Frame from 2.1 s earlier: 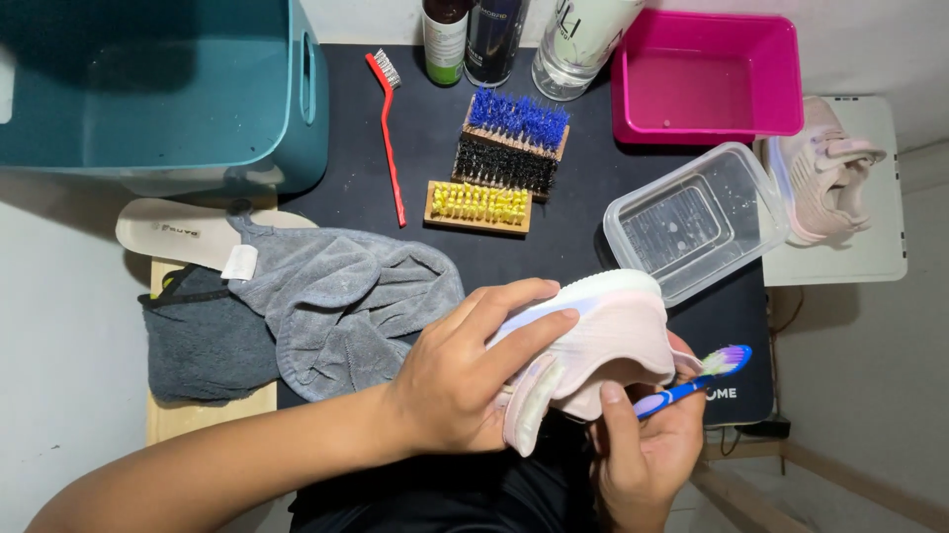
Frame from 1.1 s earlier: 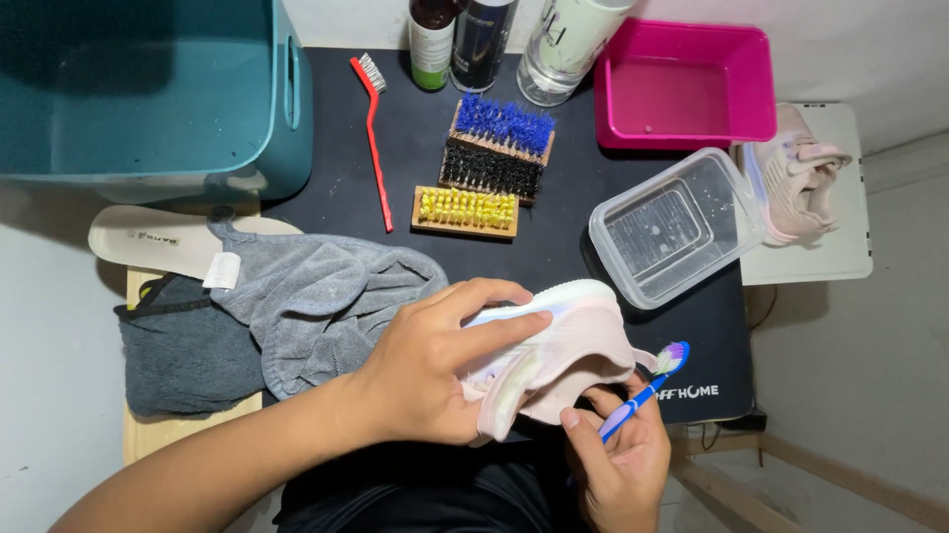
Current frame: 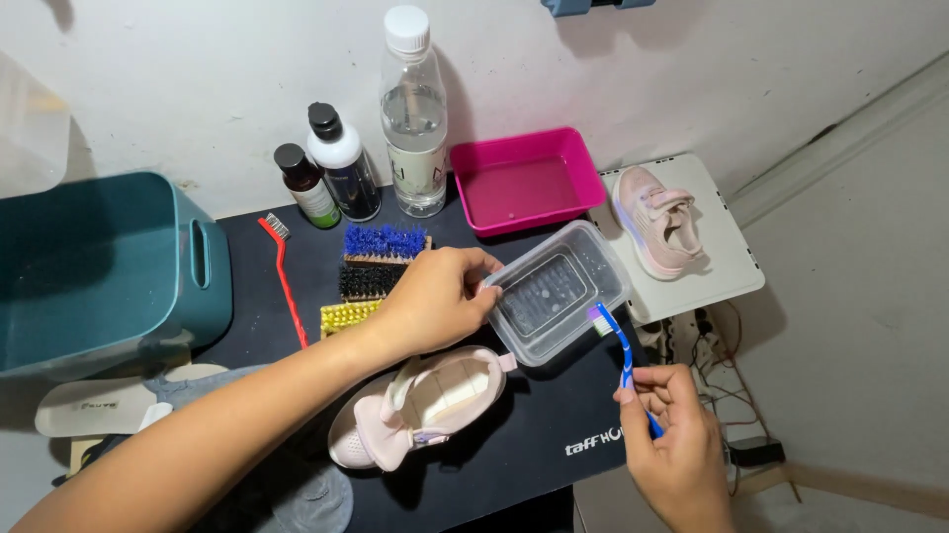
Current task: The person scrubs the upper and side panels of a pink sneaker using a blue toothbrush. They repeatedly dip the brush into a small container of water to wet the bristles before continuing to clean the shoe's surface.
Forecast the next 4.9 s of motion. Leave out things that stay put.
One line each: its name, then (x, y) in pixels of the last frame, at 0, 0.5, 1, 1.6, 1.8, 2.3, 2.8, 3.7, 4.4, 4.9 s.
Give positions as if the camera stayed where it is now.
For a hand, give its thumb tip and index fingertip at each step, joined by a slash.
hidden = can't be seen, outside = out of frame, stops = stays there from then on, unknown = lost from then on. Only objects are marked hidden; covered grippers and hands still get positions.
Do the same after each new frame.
pink sneaker: (420, 406) (420, 406) (420, 406) (420, 406) (420, 406) (422, 407) (448, 435) (444, 439) (440, 434) (440, 428)
blue toothbrush: (627, 367) (602, 356) (602, 347) (609, 361) (600, 357) (576, 407) (516, 491) (479, 483) (488, 482) (459, 500)
clear plastic container: (555, 292) (576, 318) (575, 316) (567, 315) (563, 308) stops
left hand: (493, 291)/(503, 285) (520, 305)/(529, 287) (521, 296)/(527, 284) (508, 282)/(517, 277) (499, 277)/(504, 271) (432, 491)/(405, 342) (412, 497)/(415, 419) (419, 479)/(443, 488) (421, 483)/(414, 499) (412, 450)/(397, 467)
right hand: (625, 394)/(632, 383) (612, 371)/(622, 378) (621, 360)/(616, 359) (618, 369)/(618, 369) (605, 370)/(606, 363) (577, 433)/(579, 407) (528, 507)/(521, 490) (486, 497)/(482, 479) (498, 498)/(496, 488) (472, 516)/(464, 510)

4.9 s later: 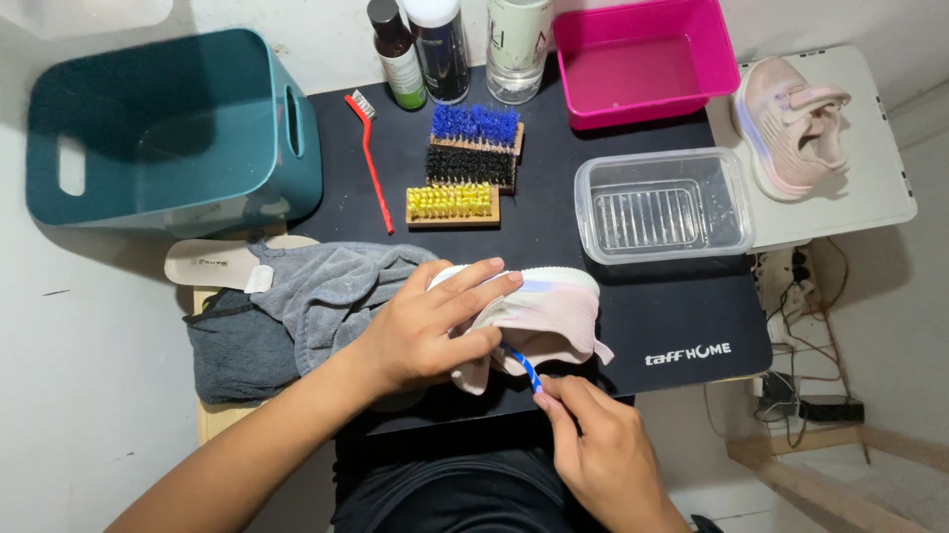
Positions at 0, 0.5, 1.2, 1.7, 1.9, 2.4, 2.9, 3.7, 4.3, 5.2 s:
pink sneaker: (519, 317) (520, 306) (522, 304) (532, 325) (535, 328) (536, 323) (534, 321) (528, 315) (532, 320) (535, 311)
blue toothbrush: (535, 383) (571, 356) (564, 365) (606, 378) (557, 377) (594, 372) (601, 363) (575, 352) (579, 355) (592, 351)
left hand: (498, 323)/(482, 338) (500, 315)/(488, 323) (503, 315)/(500, 321) (514, 345)/(505, 343) (522, 353)/(499, 354) (507, 355)/(500, 348) (507, 358)/(500, 348) (492, 338)/(491, 332) (494, 333)/(488, 335) (492, 347)/(486, 327)
right hand: (548, 399)/(539, 393) (590, 364)/(580, 369) (577, 374)/(581, 389) (614, 385)/(633, 410) (564, 388)/(573, 389) (596, 383)/(608, 380) (610, 369)/(612, 375) (586, 361)/(606, 374) (607, 368)/(603, 385) (595, 351)/(607, 364)

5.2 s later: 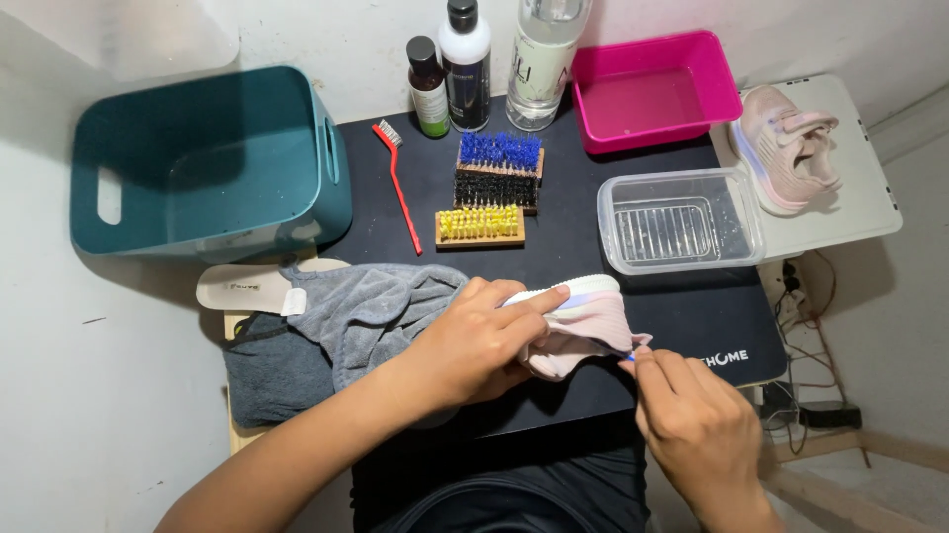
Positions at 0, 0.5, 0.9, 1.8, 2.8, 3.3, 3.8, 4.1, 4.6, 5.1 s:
blue toothbrush: (627, 357) (607, 370) (601, 375) (582, 376) (602, 355) (630, 364) (582, 356) (610, 361) (618, 387) (644, 426)
left hand: (529, 357)/(526, 338) (519, 356)/(526, 339) (518, 353)/(528, 340) (537, 355)/(530, 334) (529, 349)/(528, 334) (544, 341)/(531, 333) (543, 342)/(531, 334) (535, 347)/(540, 324) (538, 360)/(538, 331) (553, 367)/(534, 341)
right hand: (631, 357)/(642, 369) (611, 373)/(621, 395) (601, 380)/(610, 393) (584, 384)/(593, 387) (613, 368)/(620, 374) (632, 369)/(645, 373) (589, 367)/(596, 375) (611, 363)/(623, 378) (623, 395)/(632, 397) (653, 434)/(656, 447)

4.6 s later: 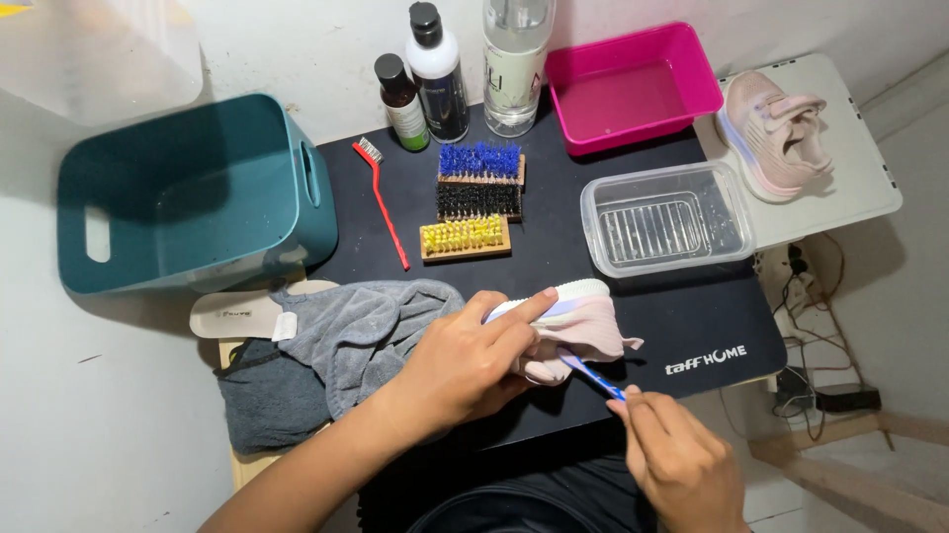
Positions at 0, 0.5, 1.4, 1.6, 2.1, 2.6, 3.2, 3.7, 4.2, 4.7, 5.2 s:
pink sneaker: (552, 329) (558, 334) (569, 336) (567, 336) (565, 339) (567, 337) (569, 338) (569, 346) (566, 336) (567, 346) (565, 348)
blue toothbrush: (612, 392) (642, 430) (629, 435) (637, 401) (600, 417) (628, 435) (642, 394) (617, 406) (633, 440) (631, 398) (608, 402)
left hand: (530, 370)/(526, 342) (545, 376)/(522, 352) (532, 359)/(509, 375) (524, 369)/(513, 380) (525, 364)/(509, 377) (524, 361)/(508, 374) (522, 368)/(522, 375) (529, 363)/(525, 374) (512, 368)/(530, 367) (532, 366)/(552, 370) (538, 368)/(517, 373)
right hand: (617, 401)/(627, 403) (651, 438)/(656, 451) (633, 446)/(651, 459) (643, 410)/(655, 417) (600, 431)/(617, 436) (635, 450)/(665, 474) (647, 402)/(660, 410) (614, 419)/(636, 440) (640, 452)/(670, 472) (637, 404)/(654, 427) (607, 415)/(630, 430)

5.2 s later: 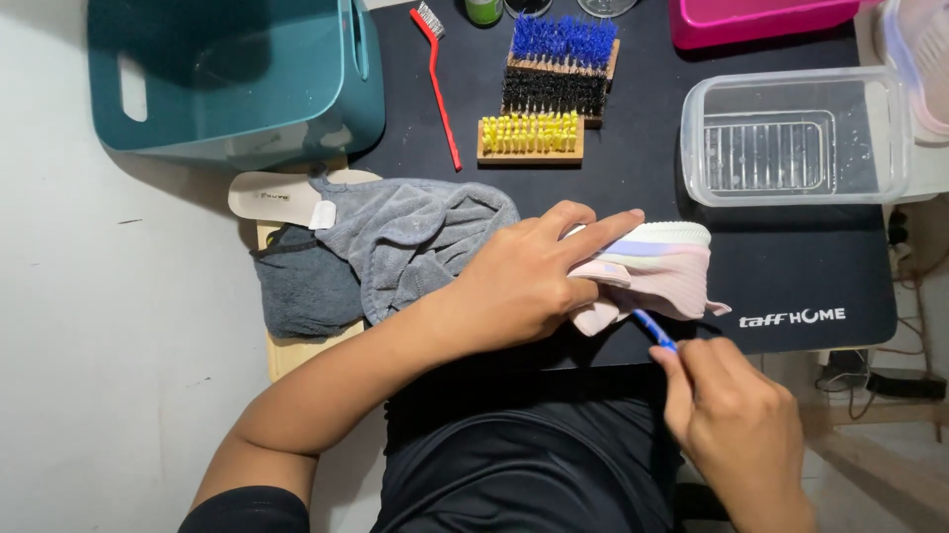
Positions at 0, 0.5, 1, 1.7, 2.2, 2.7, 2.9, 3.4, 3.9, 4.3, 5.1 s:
pink sneaker: (629, 272) (631, 277) (633, 269) (635, 275) (639, 274) (632, 237) (651, 231) (637, 230) (627, 235) (636, 254) (648, 270)
blue toothbrush: (664, 341) (672, 371) (691, 371) (669, 353) (656, 398) (700, 338) (698, 331) (670, 322) (678, 317) (663, 331) (709, 380)
left hand: (593, 290)/(567, 293) (592, 292)/(573, 296) (585, 286)/(568, 293) (592, 289)/(570, 294) (590, 298)/(574, 299) (594, 276)/(581, 264) (606, 257)/(627, 252) (612, 287)/(579, 279) (604, 292)/(574, 286) (606, 293)/(576, 306) (605, 304)/(572, 324)
right hand: (661, 353)/(685, 373) (676, 388)/(706, 412) (705, 382)/(731, 411) (665, 366)/(699, 400) (657, 410)/(697, 433) (699, 349)/(710, 377) (695, 340)/(707, 368) (685, 343)/(676, 341) (696, 329)/(684, 328) (678, 347)/(673, 336) (735, 398)/(717, 395)

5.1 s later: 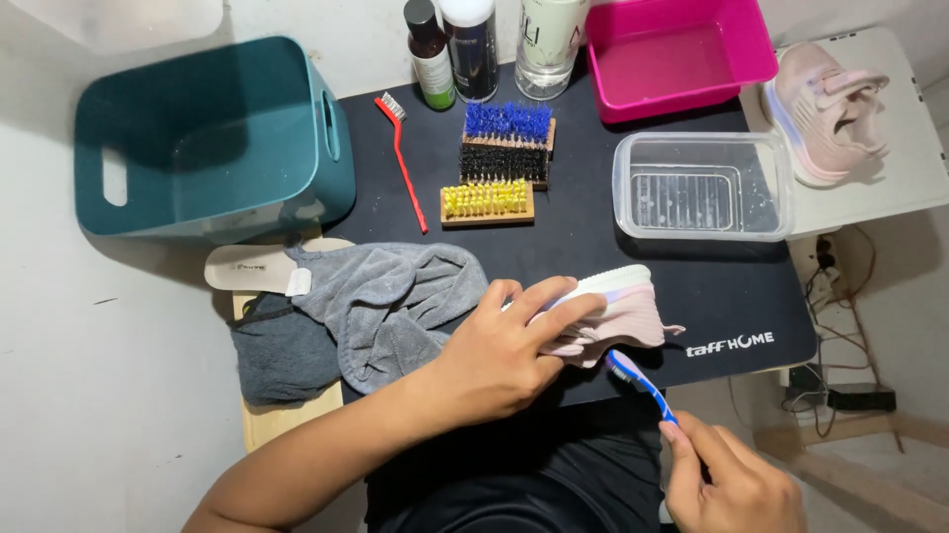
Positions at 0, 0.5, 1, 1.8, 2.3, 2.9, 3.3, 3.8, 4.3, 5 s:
blue toothbrush: (663, 407) (664, 417) (666, 408) (687, 195) (744, 195) (743, 251) (739, 259) (696, 377) (614, 356) (602, 360)
left hand: (560, 347)/(534, 367) (564, 355)/(531, 364) (571, 357)/(538, 355) (566, 335)/(538, 353) (567, 331)/(542, 348) (573, 336)/(534, 351) (565, 336)/(534, 352) (562, 327)/(533, 353) (572, 343)/(531, 350) (577, 336)/(532, 342)
right hand: (686, 422)/(671, 421) (676, 431)/(669, 425) (679, 426)/(671, 392) (700, 201)/(694, 199) (770, 213)/(753, 197) (749, 260)/(757, 264) (746, 263)/(753, 267) (714, 392)/(683, 385) (638, 386)/(617, 350) (614, 383)/(601, 348)

